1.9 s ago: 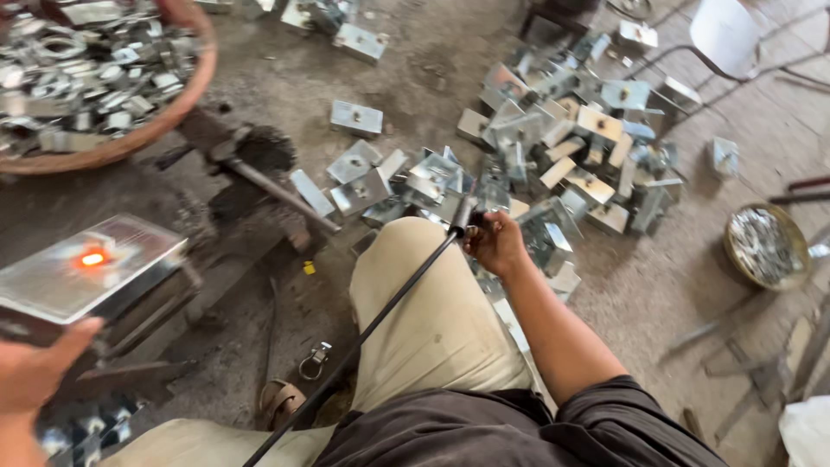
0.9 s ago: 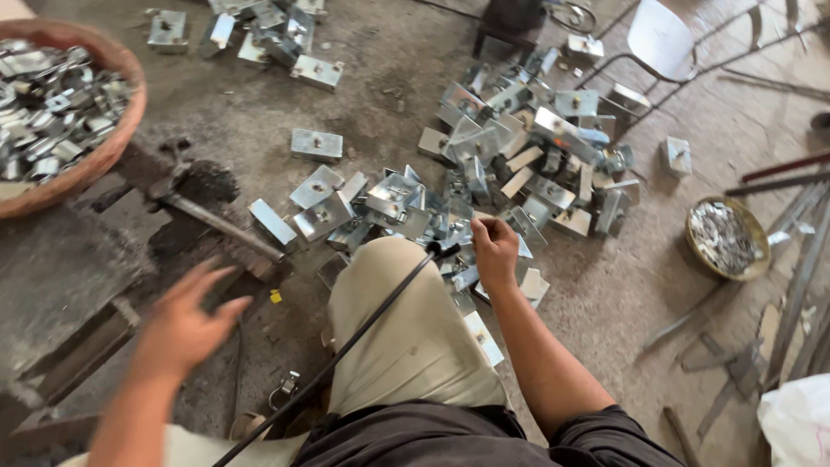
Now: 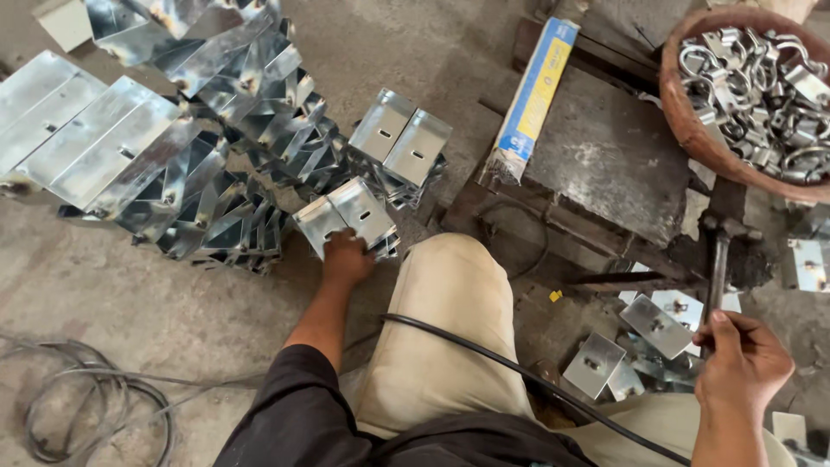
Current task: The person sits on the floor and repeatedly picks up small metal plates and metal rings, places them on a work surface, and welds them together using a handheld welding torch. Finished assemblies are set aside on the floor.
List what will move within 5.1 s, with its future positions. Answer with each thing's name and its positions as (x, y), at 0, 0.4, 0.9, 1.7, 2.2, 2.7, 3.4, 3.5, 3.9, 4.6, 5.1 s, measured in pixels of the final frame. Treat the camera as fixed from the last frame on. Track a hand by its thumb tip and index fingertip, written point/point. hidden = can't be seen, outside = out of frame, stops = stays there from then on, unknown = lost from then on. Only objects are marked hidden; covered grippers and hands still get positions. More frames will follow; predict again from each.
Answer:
slotted metal box plate: (362, 213) (370, 211) (503, 214) (589, 232) (593, 212) (593, 212) (593, 212) (593, 212) (595, 232) (592, 237) (587, 240)
metal ring with clasp: hidden hidden hidden hidden hidden (731, 165) (648, 262) (649, 255) (608, 208) (606, 208) (600, 208)
ball-peen hammer: (720, 266) (720, 266) (720, 266) (720, 266) (720, 266) (720, 266) (720, 266) (720, 266) (720, 266) (760, 252) (635, 264)
left hand: (375, 260)/(365, 252) (379, 249)/(381, 241) (479, 204)/(488, 191) (668, 239)/(665, 209) (750, 143)/(713, 111) (730, 174)/(710, 165) (679, 220)/(667, 235) (668, 216)/(658, 233) (627, 185)/(620, 185) (621, 185)/(623, 176) (612, 189)/(617, 185)
right hand: (714, 316)/(712, 316) (697, 304)/(694, 305) (682, 291)/(676, 288) (620, 275)/(619, 271) (635, 276)/(629, 273) (654, 271)/(651, 264) (639, 286)/(642, 284) (643, 281)/(644, 278) (679, 286)/(710, 272) (726, 311)/(720, 314) (652, 317)/(660, 305)

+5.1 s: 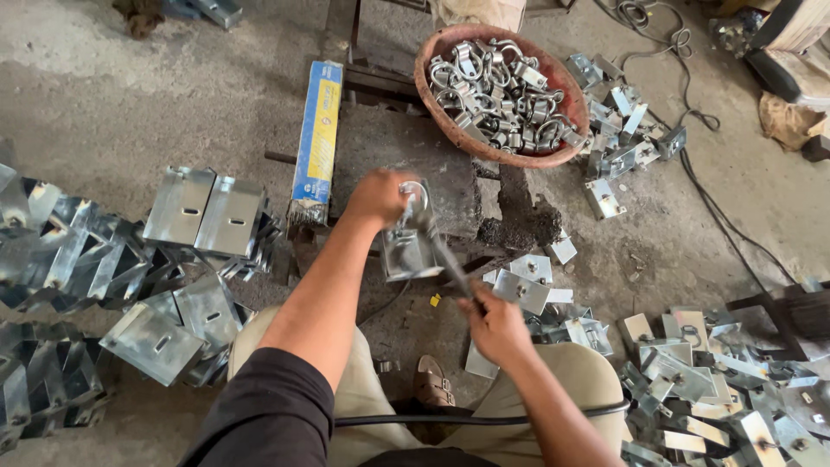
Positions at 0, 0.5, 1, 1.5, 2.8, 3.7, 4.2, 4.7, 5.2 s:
slotted metal box plate: (411, 241) (421, 239) (437, 171) (419, 180) (412, 171) (406, 164) stops
ball-peen hammer: (441, 253) (574, 258) (526, 219) (523, 227) (511, 234) stops
welding electrode holder with cable: (606, 385) (606, 385) (606, 385) (606, 385) (607, 257) (466, 200) (457, 201) stops
left hand: (413, 191)/(418, 186) (414, 198)/(401, 182) (430, 198)/(425, 189) (421, 181)/(417, 157) (402, 154)/(401, 149) (389, 151)/(396, 148) stops
right hand: (472, 293)/(479, 278) (536, 294)/(534, 290) (537, 262)/(545, 248) (522, 265)/(533, 253) (611, 251)/(601, 253) (446, 222)/(461, 205) (434, 226)/(454, 206) stops

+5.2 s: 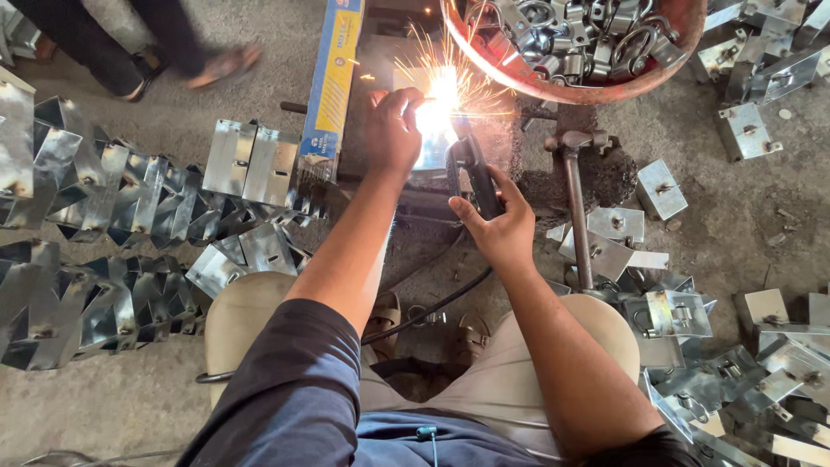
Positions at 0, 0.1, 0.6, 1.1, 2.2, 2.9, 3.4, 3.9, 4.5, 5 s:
slotted metal box plate: (429, 119) (429, 119) (429, 117) (430, 119) (415, 146) (449, 183) (455, 176) (456, 168) stops
welding electrode holder with cable: (475, 173) (475, 172) (478, 170) (498, 157) (596, 212) (555, 219) (552, 226) (512, 239) (506, 235) (502, 233)
left hand: (413, 106)/(418, 96) (412, 107)/(418, 95) (413, 103)/(416, 92) (415, 102)/(419, 98) (352, 182)/(412, 169) (393, 214)/(401, 128) (411, 214)/(396, 118) (371, 205)/(355, 169) (375, 198)/(366, 178) (375, 196)/(367, 180)
right hand: (451, 202)/(488, 169) (450, 201)/(488, 168) (456, 195)/(496, 159) (477, 185)/(509, 162) (587, 223)/(605, 199) (544, 233)/(560, 208) (532, 239)/(554, 211) (486, 258)/(519, 218) stops

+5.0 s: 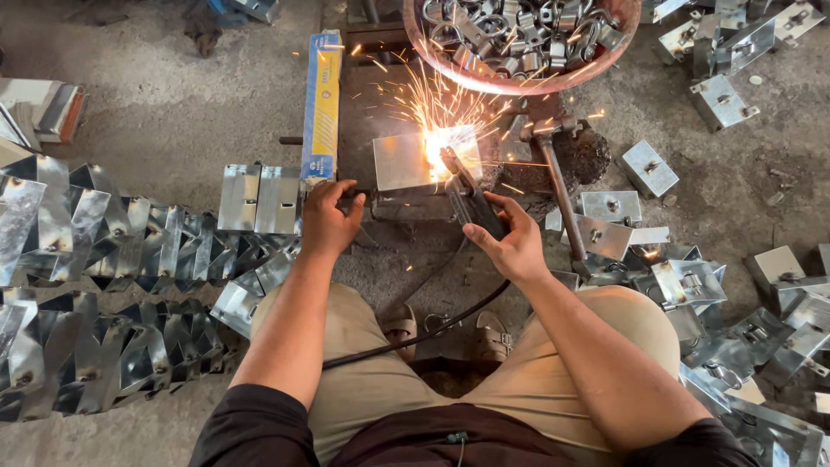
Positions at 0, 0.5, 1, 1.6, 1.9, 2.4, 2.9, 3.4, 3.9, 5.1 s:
welding electrode holder with cable: (471, 201) (470, 193) (462, 192) (432, 198) (432, 195) (432, 198) (431, 194) (433, 198) (417, 227) (499, 256)
left hand: (361, 197)/(353, 184) (371, 197)/(367, 185) (349, 174)/(342, 166) (345, 170)/(337, 164) (342, 168)/(336, 162) (313, 174)/(310, 181) (323, 193)/(320, 199) (328, 195)/(322, 201) (334, 219)/(328, 223) (280, 219)/(276, 220)
right hand: (465, 230)/(486, 196) (479, 211)/(491, 179) (460, 243)/(470, 188) (434, 239)/(434, 232) (434, 232)/(434, 224) (433, 233)/(433, 226) (433, 233)/(434, 225) (436, 232)/(437, 227) (433, 249)/(435, 238) (494, 279)/(518, 227)

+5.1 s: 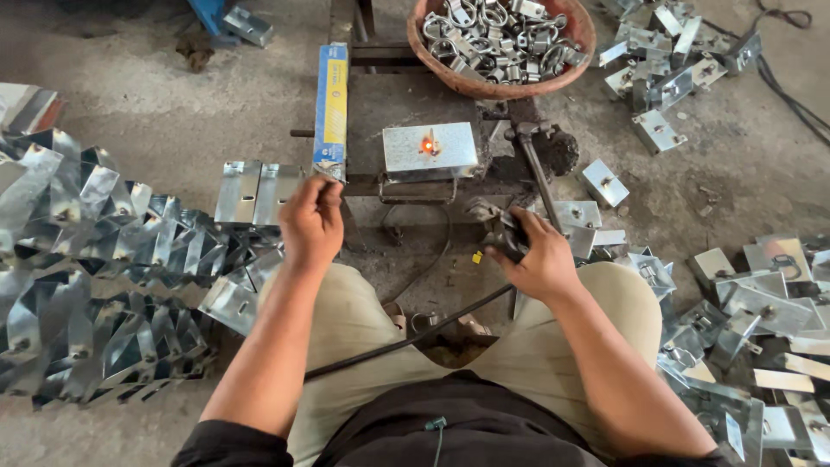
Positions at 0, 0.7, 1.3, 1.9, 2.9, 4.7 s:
slotted metal box plate: (429, 150) (429, 150) (429, 150) (429, 150) (429, 150) (454, 194)
welding electrode holder with cable: (502, 231) (549, 234) (541, 238) (540, 235) (537, 253) (637, 370)
welding electrode rod: hidden (413, 226) (428, 241) (428, 247) (475, 168) hidden
left hand: (334, 181)/(331, 181) (429, 220)/(429, 211) (460, 236)/(464, 227) (464, 238)/(468, 230) (417, 156)/(406, 140) (457, 216)/(477, 171)
right hand: (498, 249)/(517, 207) (538, 244)/(563, 215) (530, 253)/(553, 224) (527, 251)/(549, 224) (541, 259)/(528, 255) (661, 376)/(651, 372)

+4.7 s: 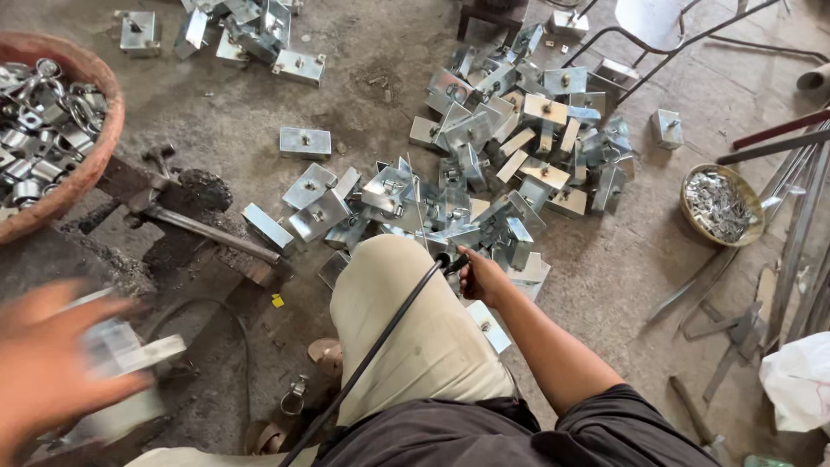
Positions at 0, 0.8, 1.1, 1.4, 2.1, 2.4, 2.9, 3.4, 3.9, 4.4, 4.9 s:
slotted metal box plate: (119, 370) (558, 132) hidden hidden hidden hidden hidden hidden hidden hidden hidden
slotted metal box plate: hidden hidden hidden outside outside outside outside (81, 399) (31, 390) (31, 390) (93, 388)
metal ring with clasp: hidden hidden hidden hidden hidden hidden hidden hidden hidden (118, 289) (74, 361)
welding electrode holder with cable: (454, 263) (450, 246) (450, 246) (450, 246) (450, 246) (450, 246) (450, 246) (450, 246) (450, 246) (450, 246) hidden
left hand: (132, 407)/(111, 326) (156, 429)/(132, 398) outside outside outside outside (99, 445)/(93, 429) (87, 359)/(69, 338) (73, 154)/(22, 171) (89, 279)/(96, 275) (34, 344)/(31, 345)
right hand: (469, 250)/(461, 255) (478, 200)/(473, 218) (379, 185)/(384, 195) (298, 252)/(303, 252) (266, 265)/(268, 263) (242, 260)/(245, 258) (206, 274)/(207, 272) (189, 360)/(184, 327) (189, 334)/(177, 309) (175, 314)/(175, 287) (243, 237)/(237, 201)

